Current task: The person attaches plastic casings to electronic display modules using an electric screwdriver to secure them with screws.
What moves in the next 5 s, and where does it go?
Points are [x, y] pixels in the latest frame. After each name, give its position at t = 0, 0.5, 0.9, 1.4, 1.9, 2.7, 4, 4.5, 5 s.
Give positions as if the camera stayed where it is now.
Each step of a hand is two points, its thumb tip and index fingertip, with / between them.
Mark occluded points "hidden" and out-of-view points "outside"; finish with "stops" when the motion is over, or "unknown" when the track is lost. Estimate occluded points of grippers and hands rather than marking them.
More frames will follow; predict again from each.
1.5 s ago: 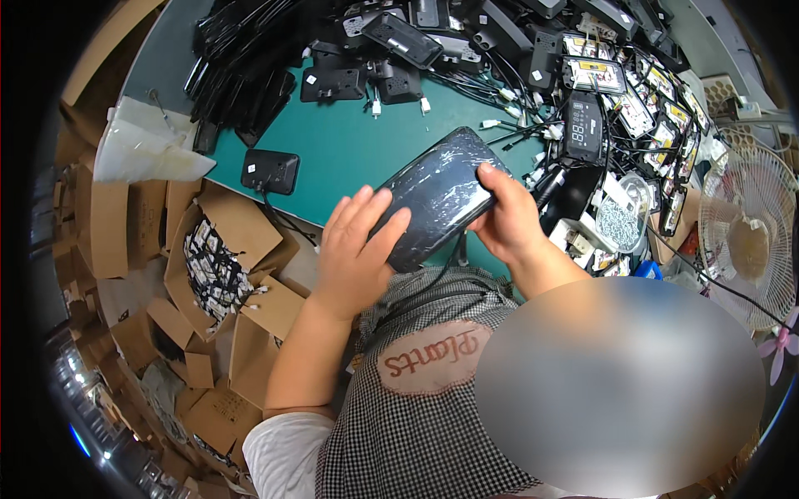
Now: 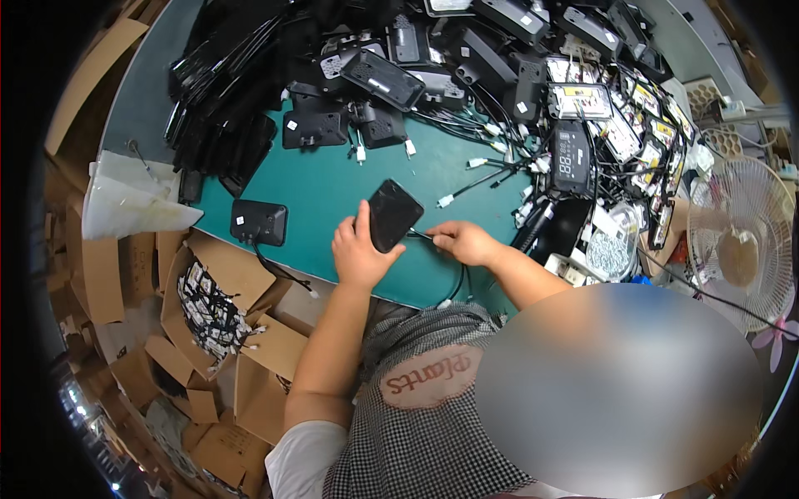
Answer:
glossy dark front cover: [392, 215] [390, 226] [385, 224] [394, 202] [387, 203] [393, 211] [407, 228] hidden hidden
display module with cables: [393, 216] [391, 227] [386, 225] [395, 204] [388, 205] [395, 212] [411, 232] hidden hidden
black plastic back casing: [382, 79] [359, 84] [399, 197] [398, 205] [393, 208] [399, 210] [411, 237] [298, 196] [282, 188]
left hand: [400, 250]/[363, 203] [398, 257]/[365, 215] [395, 267]/[353, 218] [392, 238]/[369, 186] [400, 237]/[356, 198] [400, 245]/[363, 204] [407, 268]/[381, 252] [312, 221]/[314, 214] [286, 244]/[282, 239]
right hand: [432, 235]/[429, 230] [392, 112]/[392, 103] [422, 223]/[410, 217] [408, 231]/[410, 233] [410, 229]/[411, 226] [411, 233]/[418, 217] [410, 180]/[426, 194] [312, 201]/[317, 175] [292, 185]/[287, 174]

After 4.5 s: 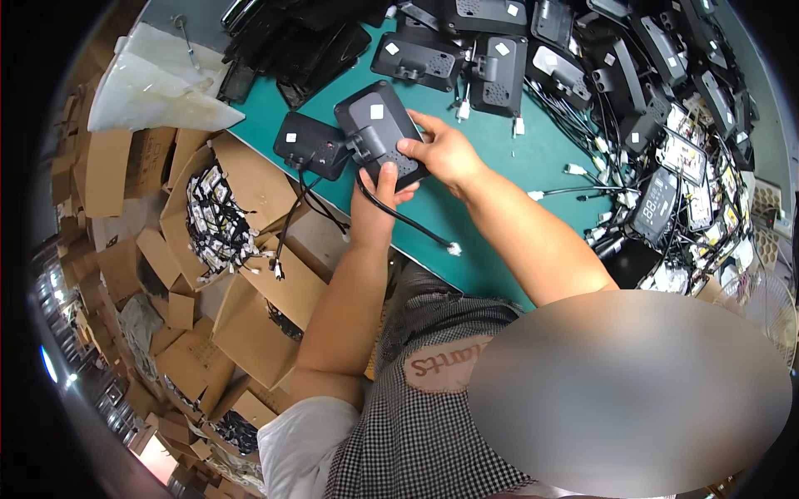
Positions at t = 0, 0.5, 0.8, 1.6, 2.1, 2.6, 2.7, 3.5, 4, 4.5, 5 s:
black plastic back casing: [378, 131] [352, 114] [359, 111] stops
display module with cables: [682, 155] [682, 155] [682, 155] [682, 155] [667, 148] [651, 138] [649, 138] [571, 256] [574, 212] [561, 214] [568, 196]
left hand: [389, 166]/[387, 156] [343, 181]/[337, 172] [356, 164]/[352, 152] [385, 196]/[388, 182] [407, 232]/[406, 217] [468, 244]/[469, 227] [475, 247]/[478, 230] [535, 256]/[537, 240] [525, 209]/[528, 206] [335, 72]/[327, 68] [432, 92]/[437, 82]
right hand: [395, 142]/[404, 114] [367, 113]/[363, 99] [397, 116]/[399, 106] [688, 181]/[702, 194] [681, 165]/[690, 172] [666, 142]/[676, 149] [659, 140]/[670, 147] [578, 288]/[589, 237] [580, 256]/[571, 251] [582, 225]/[560, 237] [577, 218]/[569, 204]

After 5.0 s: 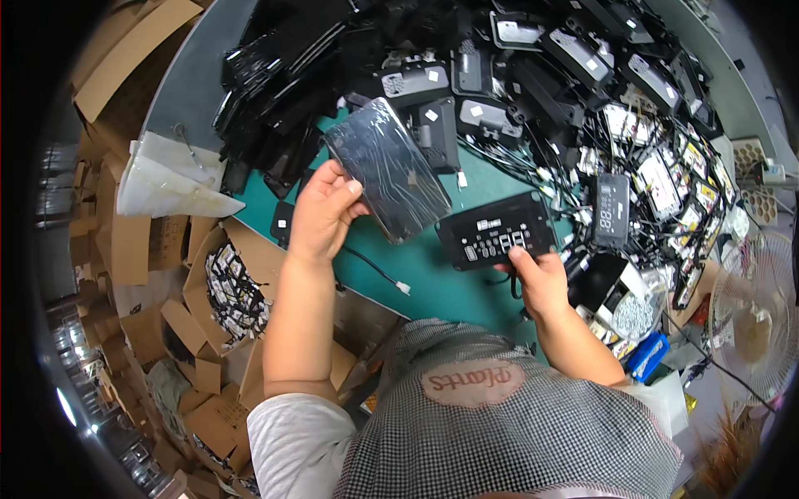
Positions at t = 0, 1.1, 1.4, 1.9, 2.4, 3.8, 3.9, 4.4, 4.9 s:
display module with cables: [496, 232] [480, 307] [477, 313] [455, 301] [462, 310] [436, 254] [437, 256] [436, 273] [432, 235]
glossy dark front cover: [387, 170] [472, 308] [474, 312] [454, 293] [461, 289] [436, 253] [437, 255] [435, 274] [430, 232]
black plastic back casing: [437, 135] [437, 135] [437, 135] [437, 135] [437, 135] [437, 135] [437, 135] [445, 203] [446, 228]
left hand: [354, 179]/[358, 170] [467, 353]/[464, 291] [468, 356]/[464, 291] [405, 313]/[406, 300] [414, 312]/[384, 266] [434, 282]/[413, 233] [435, 285]/[415, 236] [439, 300]/[411, 250] [441, 271]/[411, 219]
right hand: [512, 249]/[505, 238] [475, 331]/[472, 297] [487, 347]/[472, 312] [519, 292]/[504, 265] [488, 298]/[490, 274] [434, 178]/[437, 152] [423, 167]/[425, 138] [462, 214]/[467, 206] [454, 263]/[449, 250]

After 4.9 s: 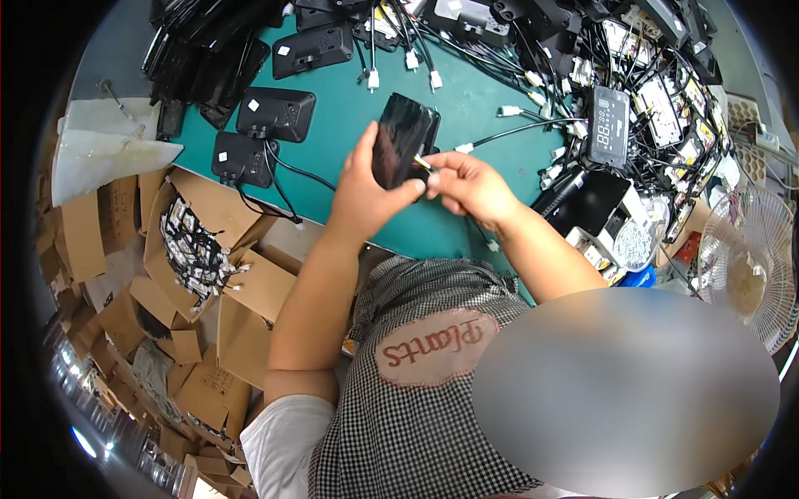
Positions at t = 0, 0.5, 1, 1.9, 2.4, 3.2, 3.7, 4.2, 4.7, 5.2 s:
display module with cables: [404, 145] [416, 145] [419, 153] [456, 218] [444, 194] hidden hidden hidden hidden hidden
glossy dark front cover: [402, 142] [414, 144] [417, 152] [454, 217] [443, 187] hidden hidden hidden hidden hidden
black plastic back casing: [421, 137] [425, 145] [431, 147] [472, 223] [450, 211] [394, 117] [406, 95] [316, 46] [294, 69] [294, 61]
black plastic back casing: [312, 50] [312, 50] [312, 50] [312, 50] [312, 50] [312, 50] [322, 51] [339, 47] [360, 43] [385, 39]
left hand: [417, 189]/[377, 129] [430, 181]/[382, 133] [422, 194]/[392, 136] [460, 279]/[434, 185] [443, 235]/[398, 200] [366, 158]/[356, 137] [352, 59]/[317, 37] [422, 136]/[418, 102] [413, 201]/[413, 176] [367, 200]/[364, 186]
right hand: [433, 177]/[425, 164] [439, 173]/[443, 169] [443, 184]/[448, 141] [468, 202]/[449, 136] [514, 127]/[488, 149] [422, 134]/[428, 100] [449, 120]/[447, 77] [351, 50]/[346, 26] [323, 68]/[320, 50] outside

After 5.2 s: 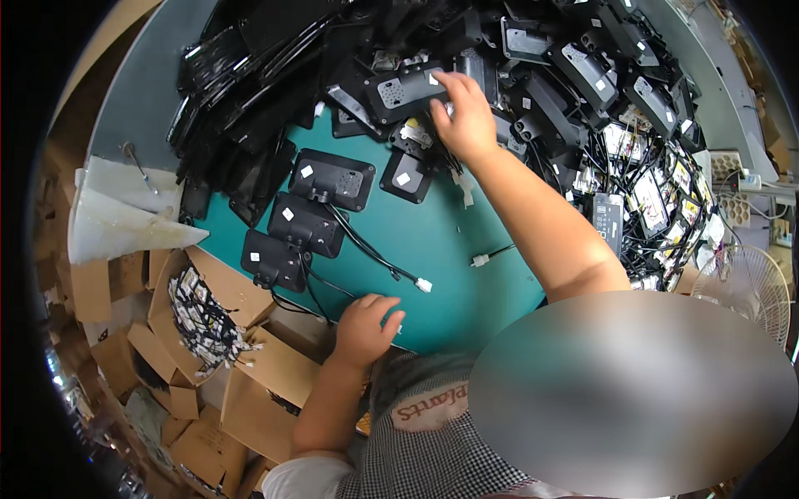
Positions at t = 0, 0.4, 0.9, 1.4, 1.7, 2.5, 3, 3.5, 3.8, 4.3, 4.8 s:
black plastic back casing: [407, 91] [416, 101] [483, 267] [490, 271] stops
display module with cables: [418, 132] [418, 132] [418, 132] [432, 129] [522, 165] [694, 288] [571, 291] [538, 293] [532, 292] [529, 326] [525, 353]
glossy dark front cover: hidden hidden hidden hidden hidden hidden hidden [371, 168] [486, 302] [512, 360] [519, 356]
left hand: [401, 314]/[396, 301] [414, 328]/[410, 313] [417, 171]/[395, 150] [418, 122]/[401, 122] [490, 163]/[478, 162] [454, 291]/[451, 269] [293, 123]/[284, 114] [349, 185]/[348, 174] [456, 318]/[463, 299] [490, 391]/[524, 345] [500, 387]/[516, 338]
right hand: [434, 104]/[436, 78] [439, 99]/[422, 82] [491, 296]/[487, 279] [506, 307]/[507, 284] [518, 294]/[539, 268] [694, 321]/[701, 292] [599, 299]/[591, 275] [561, 300]/[554, 282] [524, 317]/[525, 292] [521, 356]/[514, 330] [518, 381]/[513, 356]

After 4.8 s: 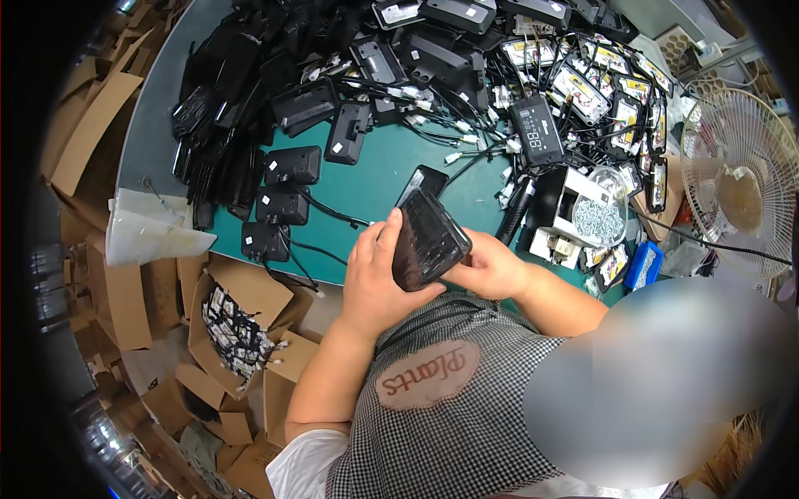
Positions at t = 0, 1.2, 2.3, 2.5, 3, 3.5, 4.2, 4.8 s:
black plastic back casing: [423, 186] [423, 186] [423, 186] [430, 185] [430, 192] [425, 190] [424, 190] [448, 204]
display module with cables: [433, 237] [401, 236] [418, 205] [424, 185] [424, 193] [418, 190] [418, 190] [441, 206]
glossy dark front cover: [428, 241] [394, 223] [415, 203] [421, 183] [423, 192] [416, 189] [426, 197] [437, 205]
left hand: [437, 290]/[399, 211] [372, 266]/[361, 236] [431, 247]/[392, 193] [425, 223]/[397, 174] [432, 226]/[400, 183] [434, 221]/[392, 182] unknown
right hand: [438, 269]/[420, 240] [449, 208]/[439, 193] [437, 233]/[425, 228] [441, 214]/[445, 218] [439, 215]/[445, 215] [439, 211]/[439, 205] [436, 202]/[440, 202] [450, 218]/[453, 157]

